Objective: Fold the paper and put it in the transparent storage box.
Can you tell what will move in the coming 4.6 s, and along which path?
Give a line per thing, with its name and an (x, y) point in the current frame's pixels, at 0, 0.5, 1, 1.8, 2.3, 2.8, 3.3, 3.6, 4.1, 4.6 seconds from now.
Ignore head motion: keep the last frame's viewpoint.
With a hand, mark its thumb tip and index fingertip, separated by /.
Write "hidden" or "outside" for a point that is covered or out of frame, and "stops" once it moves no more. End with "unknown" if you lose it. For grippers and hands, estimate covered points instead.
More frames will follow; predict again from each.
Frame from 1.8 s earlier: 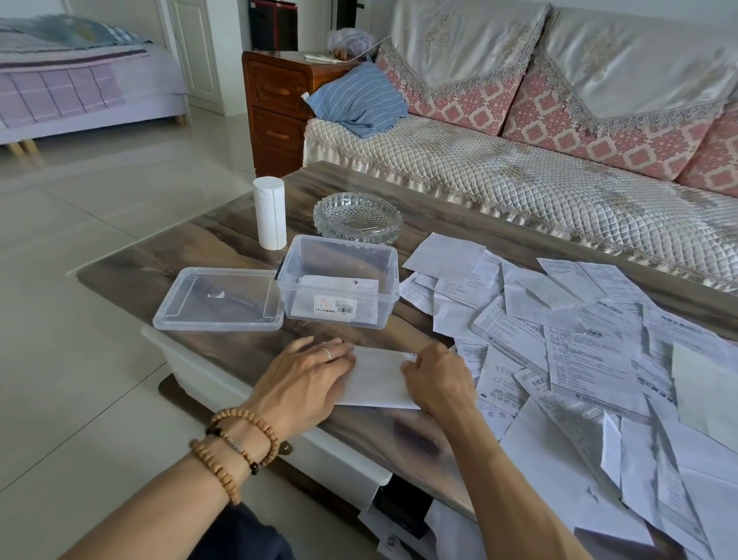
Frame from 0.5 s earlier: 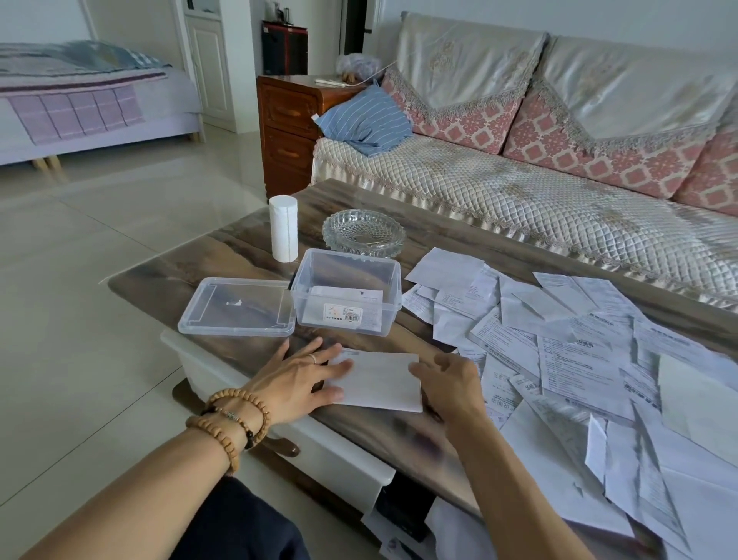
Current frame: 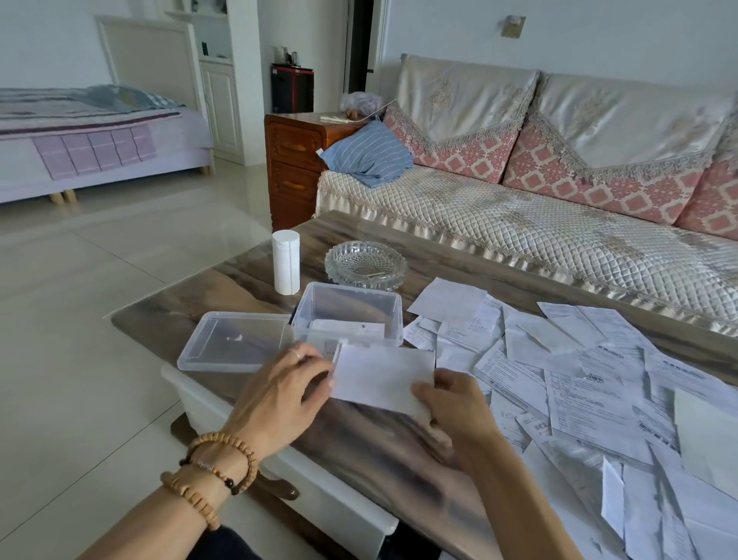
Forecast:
folded white paper: (382, 378) (349, 325) (346, 333) stops
stack of white paper sheets: (577, 491) (577, 491) (577, 491) (588, 508) (573, 514) (570, 513) (518, 454) (476, 490) (457, 492) (405, 493)
left hand: (334, 376)/(335, 363) (328, 329)/(340, 324) (423, 411)/(423, 392) (589, 552)/(535, 446) (535, 484)/(553, 486) (582, 501)/(525, 468) (516, 463)/(509, 438) (463, 494)/(473, 468) (472, 455)/(474, 424) (418, 480)/(404, 446)
right hand: (416, 388)/(408, 388) (370, 319)/(370, 306) (491, 454)/(495, 424) (690, 532)/(680, 544) (589, 544)/(589, 532) (609, 517)/(660, 494) (579, 478)/(599, 460) (522, 450)/(518, 448) (479, 449)/(483, 441) (424, 421)/(432, 385)

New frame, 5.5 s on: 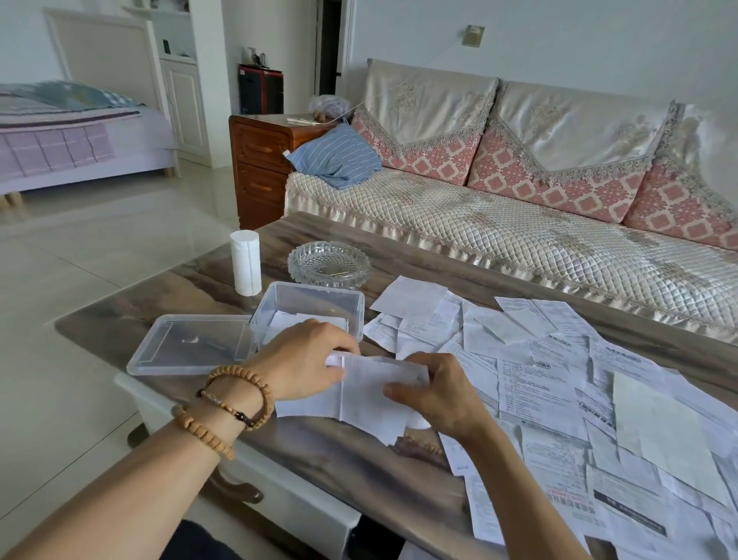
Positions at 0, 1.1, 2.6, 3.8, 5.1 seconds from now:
stack of white paper sheets: (352, 393) (340, 386) (358, 369) (358, 435) (355, 427)
left hand: (348, 364)/(359, 358) (310, 392)/(311, 372) (320, 382)/(327, 367) (331, 428)/(297, 447) (327, 422)/(337, 408)
right hand: (385, 385)/(384, 380) (356, 401)/(391, 351) (382, 371)/(371, 361) (381, 424)/(393, 452) (379, 399)/(381, 401)

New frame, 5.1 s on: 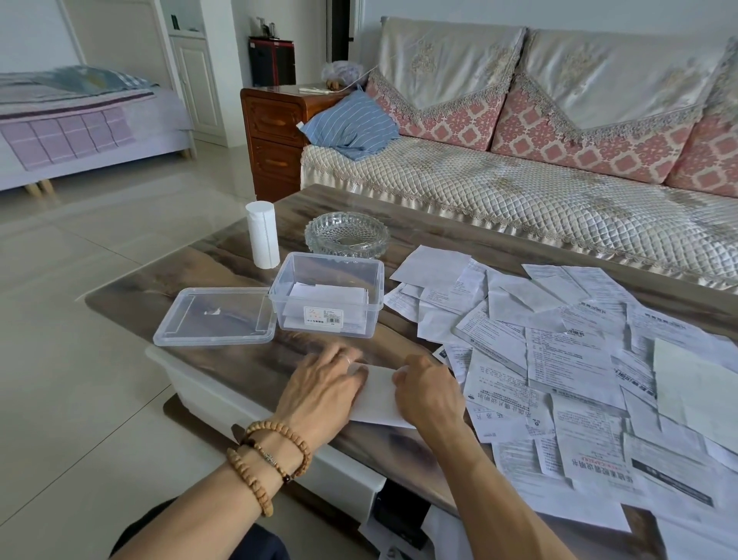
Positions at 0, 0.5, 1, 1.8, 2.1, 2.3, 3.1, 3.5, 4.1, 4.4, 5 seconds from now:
stack of white paper sheets: (378, 395) (383, 398) (376, 392) (383, 397) (386, 398) (387, 398) (385, 391) (378, 380) (328, 285) (326, 300) (325, 299)
left hand: (350, 390)/(359, 376) (361, 393)/(368, 362) (348, 399)/(358, 366) (344, 395)/(357, 368) (345, 394)/(356, 371) (347, 387)/(356, 365) (357, 374)/(339, 345) (352, 363)/(358, 358) (292, 278)/(299, 269) (295, 281)/(301, 281) (485, 391)/(474, 362)
right hand: (402, 367)/(404, 370) (367, 394)/(373, 367) (367, 391)/(374, 356) (415, 410)/(423, 387) (405, 381)/(426, 365) (402, 387)/(435, 367) (408, 399)/(403, 389) (397, 388)/(408, 373) (357, 267)/(340, 258) (346, 279)/(342, 270) (527, 437)/(577, 398)

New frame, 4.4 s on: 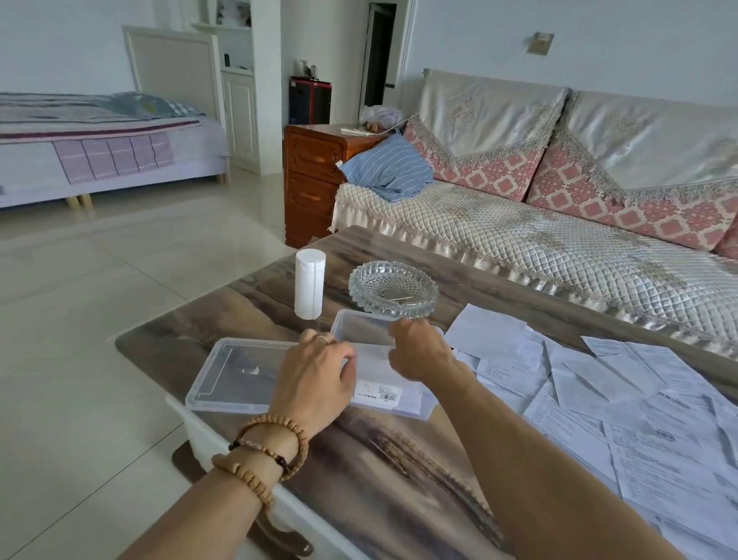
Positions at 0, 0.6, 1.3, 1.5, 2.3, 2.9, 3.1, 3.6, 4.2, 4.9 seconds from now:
left hand: (352, 351)/(357, 349) (585, 524)/(564, 476) (556, 530)/(504, 448) (492, 525)/(478, 469) (459, 501)/(467, 480) (480, 515)/(481, 487) (453, 501)/(466, 489) (481, 504)/(474, 485) (426, 482)/(426, 473) (417, 507)/(414, 455)
right hand: (401, 346)/(394, 333) outside/(694, 539) outside outside outside/(487, 530) (538, 525)/(567, 477) outside/(508, 509) outside/(486, 499) (550, 528)/(542, 522) (517, 516)/(515, 540)

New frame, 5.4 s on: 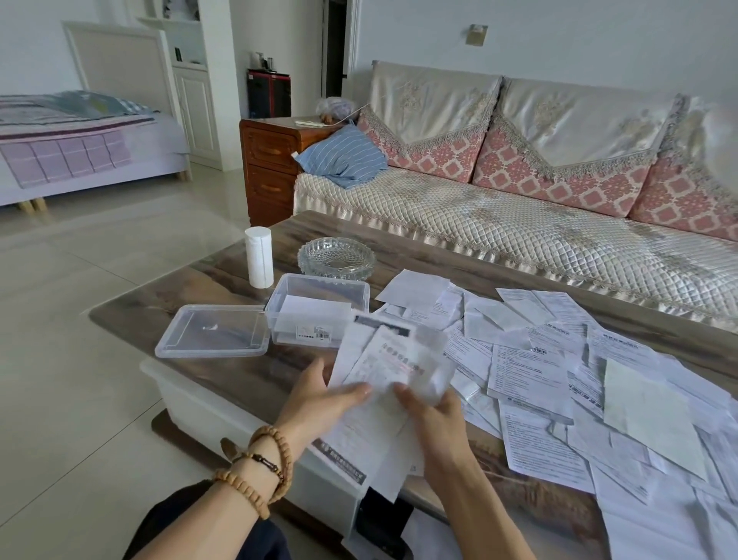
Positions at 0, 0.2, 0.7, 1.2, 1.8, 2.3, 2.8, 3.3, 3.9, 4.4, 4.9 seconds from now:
stack of printed paper leaflets: (381, 398) (394, 371) (385, 366) (381, 370) (378, 365) (381, 363) (368, 379) (367, 403) (371, 416) (373, 396) (372, 397)
left hand: (380, 389)/(342, 361) (366, 376)/(364, 363) (347, 350)/(345, 344) (351, 373)/(345, 348) (352, 363)/(351, 351) (350, 360)/(348, 352) (342, 383)/(335, 379) (328, 410)/(329, 404) (345, 434)/(370, 421) (361, 393)/(343, 396) (350, 375)/(329, 372)
right hand: (396, 388)/(393, 380) (405, 375)/(403, 363) (417, 383)/(421, 371) (403, 382)/(406, 366) (400, 381)/(402, 374) (399, 380)/(405, 369) (432, 383)/(435, 374) (393, 442)/(370, 432) (403, 444)/(383, 435) (405, 388)/(413, 397) (406, 374)/(414, 384)

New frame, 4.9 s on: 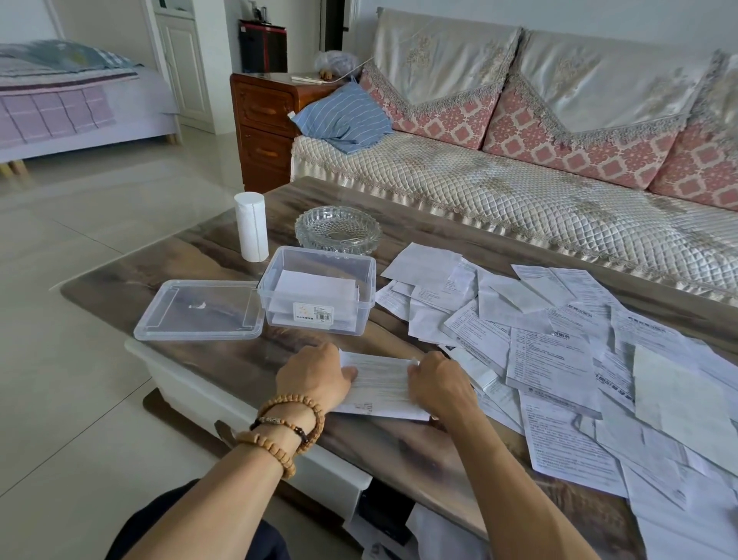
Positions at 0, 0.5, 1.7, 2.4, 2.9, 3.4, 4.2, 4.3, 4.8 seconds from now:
stack of printed paper leaflets: (378, 386) (369, 385) (369, 387) (376, 386) (378, 379) (340, 285) (324, 296) stops
left hand: (354, 362)/(330, 358) (356, 359)/(316, 372) (345, 401)/(346, 357) (345, 399)/(346, 361) (345, 385)/(334, 347) (299, 285)/(283, 249) (319, 306)/(319, 284) (338, 318)/(340, 297) (487, 350)/(461, 317)
right hand: (416, 360)/(424, 371) (425, 359)/(422, 364) (401, 392)/(406, 356) (424, 380)/(420, 387) (412, 385)/(401, 372) (383, 299)/(371, 301) (356, 278)/(362, 263) (383, 297)/(388, 281) (542, 361)/(613, 363)

